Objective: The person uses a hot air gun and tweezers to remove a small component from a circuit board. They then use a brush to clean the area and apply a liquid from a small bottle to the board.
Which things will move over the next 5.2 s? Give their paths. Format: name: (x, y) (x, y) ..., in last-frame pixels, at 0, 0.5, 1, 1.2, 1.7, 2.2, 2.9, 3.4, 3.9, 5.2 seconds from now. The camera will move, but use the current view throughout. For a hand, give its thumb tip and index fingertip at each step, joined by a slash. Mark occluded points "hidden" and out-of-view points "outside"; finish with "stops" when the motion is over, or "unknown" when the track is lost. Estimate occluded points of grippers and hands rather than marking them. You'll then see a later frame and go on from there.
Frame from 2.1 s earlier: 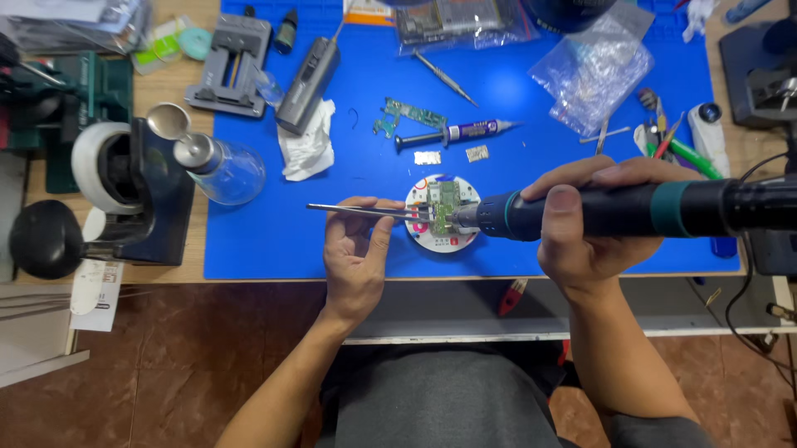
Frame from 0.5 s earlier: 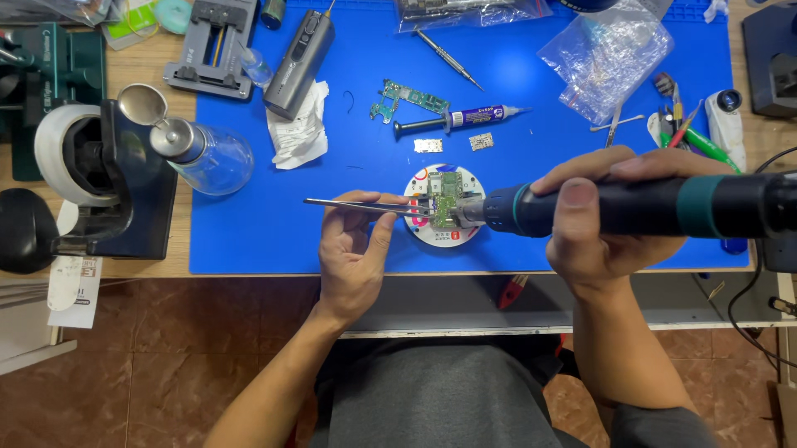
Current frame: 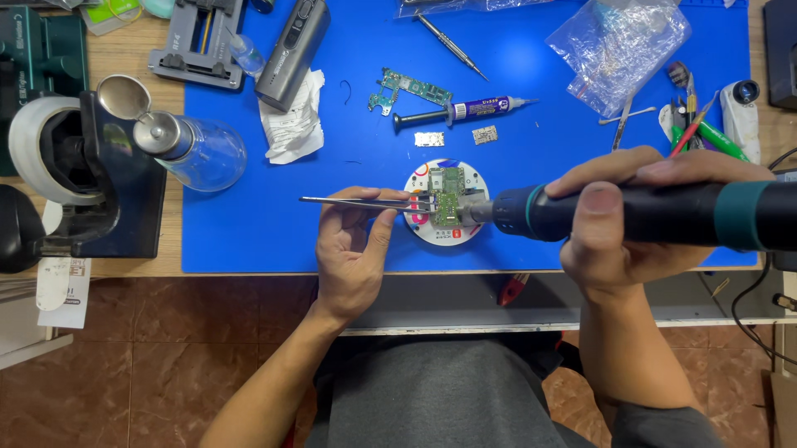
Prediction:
black and teal hot air gun: (643, 214) (653, 214) (661, 230) (651, 226) (643, 217) (667, 219) (643, 212) (650, 216) (656, 210) (666, 223)
metal tweezers: (362, 203) (365, 204) (366, 205) (368, 207) (366, 207) (366, 186) (366, 183) (362, 186) (355, 192) (369, 199)
left hand: (393, 215)/(376, 193) (392, 215)/(375, 192) (392, 216)/(377, 195) (392, 217)/(378, 197) (392, 217)/(378, 198) (391, 198)/(379, 180) (388, 194)/(378, 186) (385, 199)/(373, 186) (377, 201)/(365, 186) (387, 209)/(376, 196)
right hand: (595, 181)/(660, 174) (607, 182)/(670, 170) (617, 194)/(676, 188) (599, 194)/(661, 187) (598, 184)/(653, 177) (622, 184)/(680, 174) (599, 183)/(657, 176) (604, 185)/(665, 178) (604, 175)/(667, 163) (611, 194)/(667, 188)

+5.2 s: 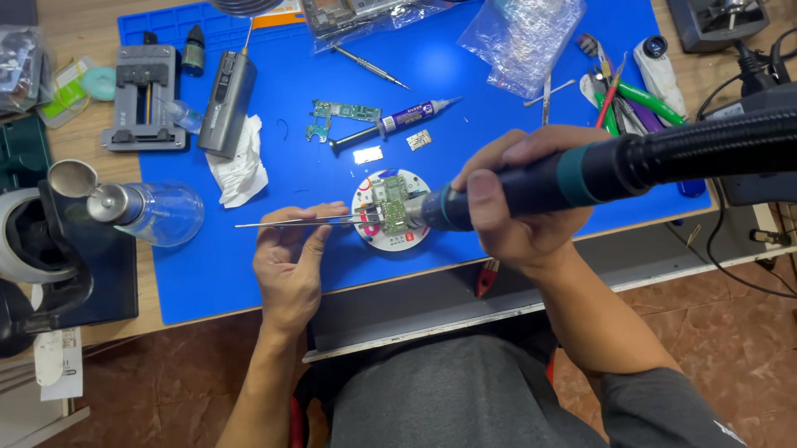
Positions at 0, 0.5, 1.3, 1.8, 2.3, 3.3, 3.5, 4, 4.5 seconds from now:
black and teal hot air gun: (528, 188) (518, 199) (515, 187) (523, 187) (513, 189) (516, 194) (501, 191) (510, 192) (515, 198)
right hand: (477, 172)/(521, 156) (471, 183)/(519, 166) (470, 166)/(518, 152) (476, 169)/(528, 152) (467, 171)/(523, 153) (471, 178)/(524, 161) (457, 171)/(506, 154) (466, 176)/(517, 156) (470, 179)/(525, 162)

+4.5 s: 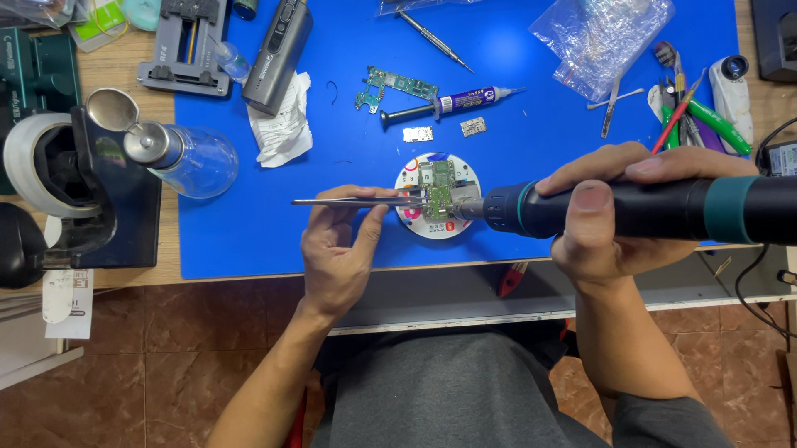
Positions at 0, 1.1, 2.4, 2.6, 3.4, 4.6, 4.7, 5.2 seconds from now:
black and teal hot air gun: (635, 209) (637, 210) (619, 213) (615, 199) (615, 193) (631, 210) (617, 208) (614, 203)
right hand: (590, 181)/(650, 171) (591, 179)/(652, 169) (572, 186)/(636, 176) (570, 166)/(635, 163) (569, 163)/(629, 153) (585, 182)/(645, 172) (568, 182)/(632, 171) (566, 173)/(630, 166)

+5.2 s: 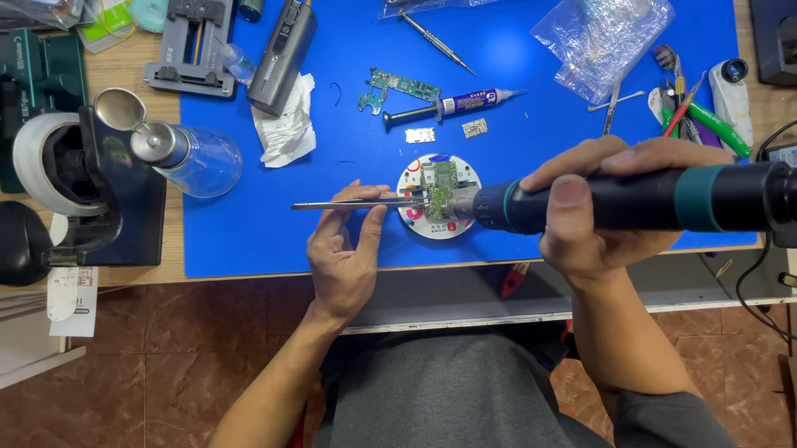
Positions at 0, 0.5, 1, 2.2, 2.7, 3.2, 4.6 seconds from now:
right hand: (567, 172)/(630, 165) (576, 164)/(637, 157) (576, 168)/(635, 159) (568, 162)/(630, 157) (570, 167)/(633, 162) (575, 169)/(638, 165) (581, 174)/(648, 166)

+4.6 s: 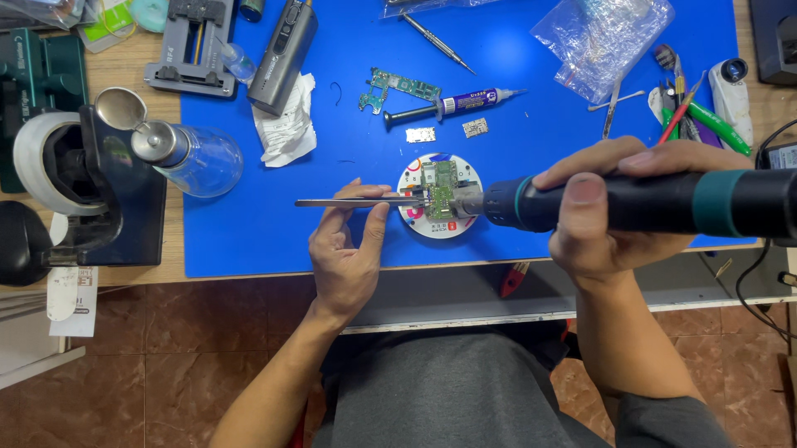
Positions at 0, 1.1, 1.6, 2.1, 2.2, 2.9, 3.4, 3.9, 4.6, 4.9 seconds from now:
metal tweezers: (359, 202) (364, 202) (364, 201) (365, 200) (365, 200) (366, 203) (368, 207) (368, 211) stops
left hand: (384, 209)/(382, 193) (389, 208)/(387, 193) (390, 208)/(388, 193) (390, 208)/(388, 194) (390, 208)/(388, 194) (391, 209)/(390, 197) (390, 213)/(389, 199) (392, 217)/(391, 204) stops

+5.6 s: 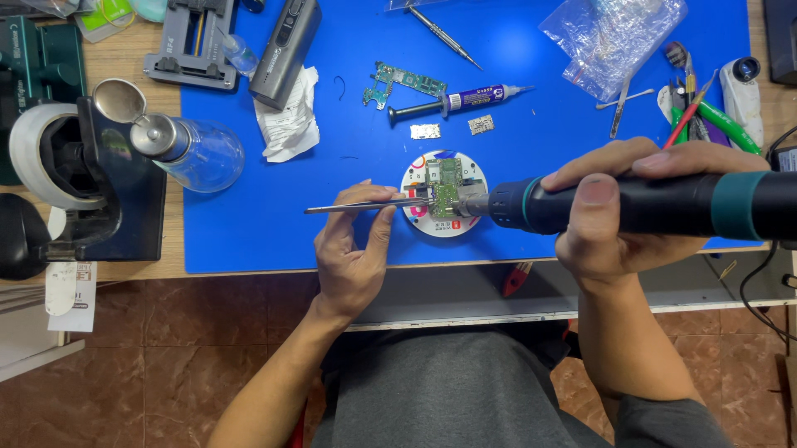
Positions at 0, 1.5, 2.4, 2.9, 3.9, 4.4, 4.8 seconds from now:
black and teal hot air gun: (640, 205) (653, 209) (641, 207) (654, 204) (653, 199) (637, 193) (650, 192)
metal tweezers: (366, 205) (370, 199) (369, 198) (363, 195) (354, 171) (364, 171) (364, 171)
left hand: (390, 211)/(387, 196) (394, 205)/(393, 191) (394, 205)/(393, 193) (387, 201)/(386, 189) (346, 163)/(359, 159) (360, 162)/(350, 158) (365, 164)/(353, 159)
right hand: (593, 172)/(653, 166) (605, 177)/(669, 167) (593, 175)/(658, 165) (603, 165)/(670, 161) (602, 163)/(668, 160) (587, 159)/(651, 152) (599, 157)/(659, 151)

